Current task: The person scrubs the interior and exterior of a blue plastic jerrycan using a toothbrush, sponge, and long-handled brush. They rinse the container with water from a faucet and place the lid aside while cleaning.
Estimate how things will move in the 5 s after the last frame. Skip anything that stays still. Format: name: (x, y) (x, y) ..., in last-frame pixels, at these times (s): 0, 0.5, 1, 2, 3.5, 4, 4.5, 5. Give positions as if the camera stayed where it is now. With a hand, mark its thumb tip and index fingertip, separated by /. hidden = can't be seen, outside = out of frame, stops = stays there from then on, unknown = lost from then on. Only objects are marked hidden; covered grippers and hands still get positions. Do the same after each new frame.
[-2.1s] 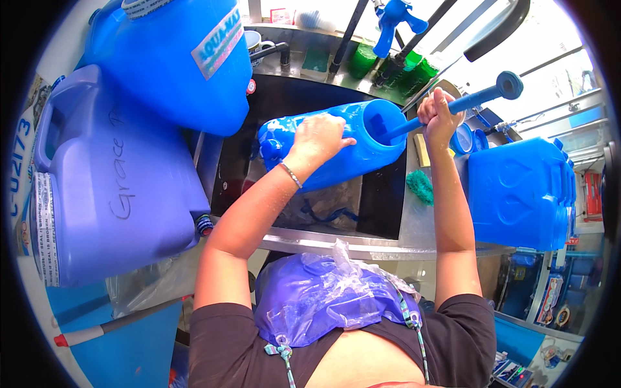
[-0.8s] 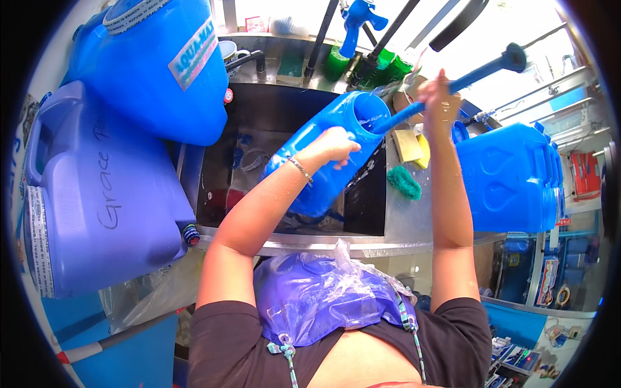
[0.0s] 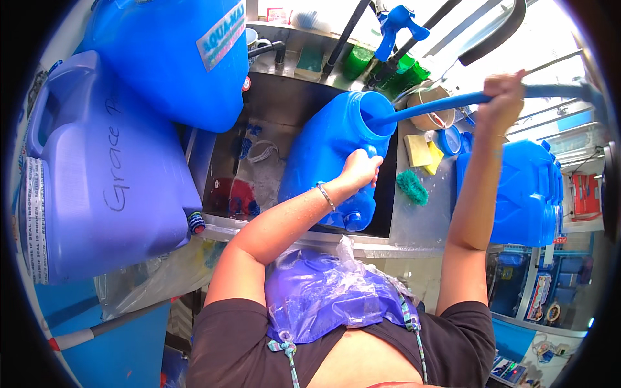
blue open-mouthed plastic jerrycan: (335, 160) (336, 152) (330, 151) (317, 154) (325, 150) (329, 145) (333, 142) (342, 147)
long blue-handled brush with orange bristles: (437, 106) (453, 114) (407, 106) (381, 108) (412, 133) (484, 141) (471, 112) (291, 71)
left hand: (382, 157)/(376, 170) (378, 148)/(370, 161) (353, 146)/(331, 141) (334, 140)/(313, 124) (346, 140)/(325, 124) (353, 126)/(333, 114) (360, 123)/(341, 114) (377, 151)/(370, 153)
right hand: (513, 78)/(499, 94) (572, 115)/(559, 132) (410, 80)/(416, 97) (390, 79)/(389, 104) (440, 101)/(435, 121) (595, 245)/(581, 239) (599, 230)/(582, 233) (254, 45)/(260, 66)

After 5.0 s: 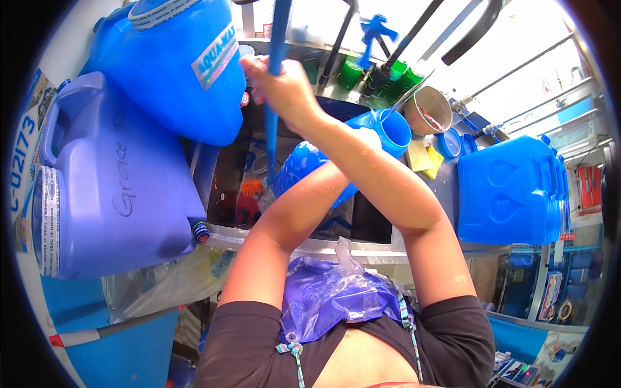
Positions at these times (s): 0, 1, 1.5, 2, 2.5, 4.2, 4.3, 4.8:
blue open-mouthed plastic jerrycan: (340, 155) (314, 139) (303, 142) (318, 142) (324, 143) (397, 197) (398, 198) (411, 202)
long blue-handled brush with orange bristles: (274, 87) (280, 109) stops
left hand: (373, 157)/(366, 160) (342, 102)/(334, 102) (326, 93)/(317, 95) (358, 104)/(342, 103) (364, 123)/(355, 126) (354, 119)/(351, 115) (350, 114)/(345, 113) (381, 98)/(379, 101)
right hand: (243, 65)/(251, 83) (368, 110)/(381, 115) (367, 119)/(362, 105) (370, 117)/(367, 122) (353, 125)/(355, 113) (437, 230)/(442, 225) (445, 237)/(449, 231) (459, 257)/(459, 256)

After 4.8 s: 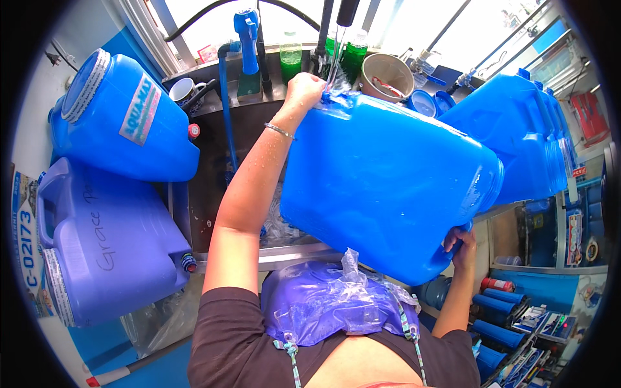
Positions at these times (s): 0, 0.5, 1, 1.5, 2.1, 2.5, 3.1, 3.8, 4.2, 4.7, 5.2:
blue open-mouthed plastic jerrycan: (386, 184) (391, 185) (375, 180) (286, 157) (293, 163) (290, 170) (294, 138) (315, 139) (310, 165) (351, 168) (382, 179)
green scouring pad: (408, 195) (408, 195) (408, 195) (408, 195) (408, 195) (408, 195) (408, 195) (408, 195) (408, 195) (371, 145) (314, 81)
left hand: (325, 85)/(325, 88) (333, 84)/(344, 79) (274, 142)/(284, 151) (183, 161)/(200, 171) (218, 83)/(234, 108) (230, 75)/(234, 101) (198, 177)/(218, 175) (240, 158)/(240, 147) (223, 148)/(213, 147) (239, 111)/(245, 104) (304, 82)/(312, 75)
right hand: (457, 230)/(457, 228) (461, 229)/(459, 231) (451, 208)/(451, 201) (365, 137)/(371, 122) (345, 200)/(339, 188) (341, 206)/(335, 195) (382, 124)/(382, 114) (402, 143)/(404, 135) (377, 193)/(382, 185) (412, 158)/(412, 138) (327, 88)/(289, 75)

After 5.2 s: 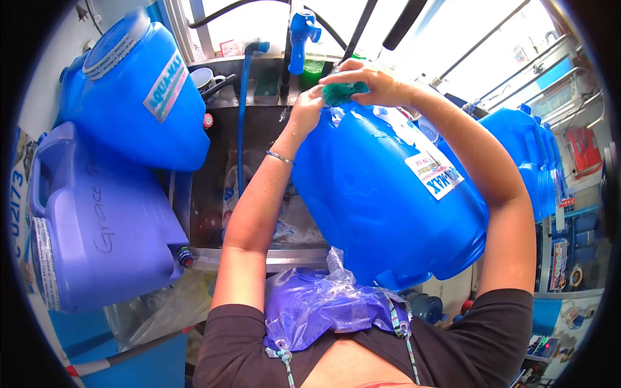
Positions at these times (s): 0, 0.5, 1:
left hand: (327, 91)/(335, 86) (339, 95)/(346, 88) (332, 101)/(337, 92)

